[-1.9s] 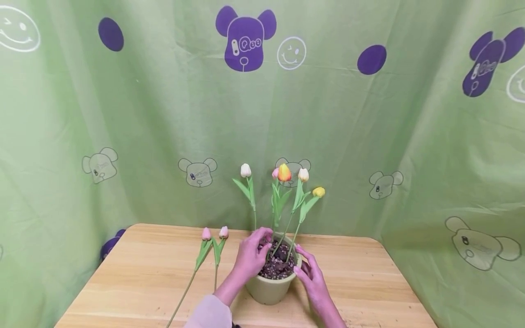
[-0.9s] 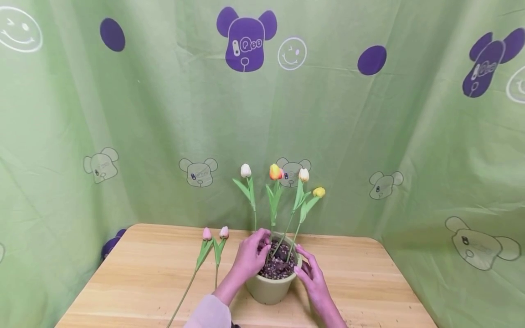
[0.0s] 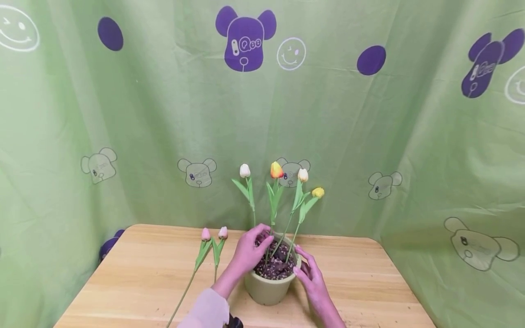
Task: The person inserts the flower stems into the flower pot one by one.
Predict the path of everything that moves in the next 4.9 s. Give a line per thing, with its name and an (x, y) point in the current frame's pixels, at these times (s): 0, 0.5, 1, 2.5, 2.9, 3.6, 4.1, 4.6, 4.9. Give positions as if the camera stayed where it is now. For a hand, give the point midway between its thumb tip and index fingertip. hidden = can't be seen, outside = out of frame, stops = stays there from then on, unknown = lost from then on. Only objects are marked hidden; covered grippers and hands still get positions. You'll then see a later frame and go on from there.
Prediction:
left hand: (285, 234) (284, 239) (284, 242) (279, 236) (276, 236) (233, 237) (206, 258) (203, 279) (203, 286)

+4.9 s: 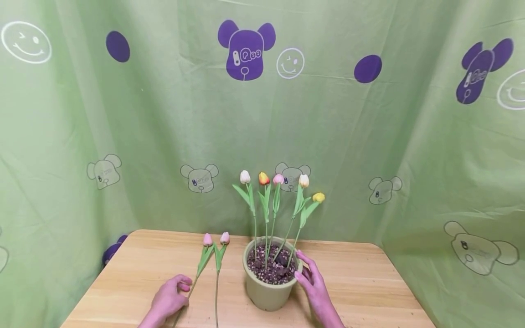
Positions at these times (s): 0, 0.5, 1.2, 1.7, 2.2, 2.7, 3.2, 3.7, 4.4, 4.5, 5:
pink artificial tulip: (197, 276) (194, 275) (198, 278) (198, 279) (195, 278) (195, 269) (197, 252) (205, 241) (229, 227) (231, 224) (245, 213)
left hand: (204, 291) (204, 289) (201, 292) (204, 299) (204, 295) (206, 281) (210, 268) (219, 260) (244, 246) (247, 244) (261, 234)

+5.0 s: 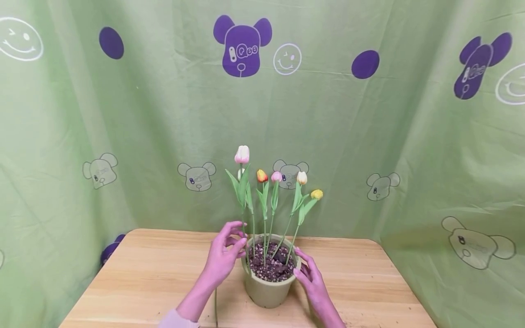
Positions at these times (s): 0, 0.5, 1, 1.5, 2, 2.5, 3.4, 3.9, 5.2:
pink artificial tulip: (243, 211) (258, 210) (278, 217) (287, 219) (293, 221) (295, 223) (301, 232) (300, 230) (295, 226)
left hand: (260, 232) (275, 232) (292, 237) (297, 240) (300, 242) (300, 245) (302, 255) (303, 256) (282, 241)

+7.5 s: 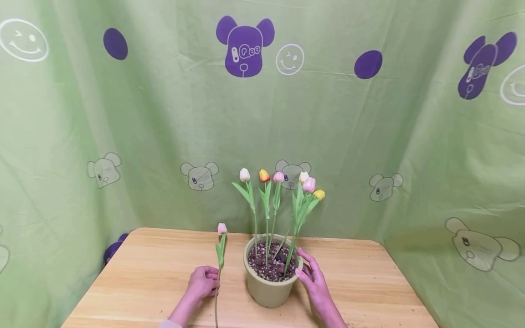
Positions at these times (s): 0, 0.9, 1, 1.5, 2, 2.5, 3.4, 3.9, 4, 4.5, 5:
pale pink artificial tulip: (220, 269) (211, 247) (211, 244) (217, 229) (239, 212) (257, 213) (272, 224) (271, 226) (270, 227) (270, 231) (269, 233)
left hand: (233, 275) (224, 259) (224, 255) (231, 240) (254, 225) (273, 224) (283, 236) (282, 241) (282, 241) (280, 244) (280, 246)

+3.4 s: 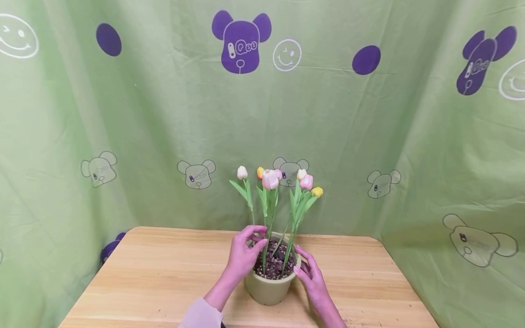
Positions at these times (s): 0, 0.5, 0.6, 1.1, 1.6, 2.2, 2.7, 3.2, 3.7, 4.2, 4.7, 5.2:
left hand: (281, 234) (280, 239) (280, 239) (278, 242) (278, 244) (280, 247) (279, 243) (273, 240) (267, 240) (258, 247) (258, 257) (257, 258)

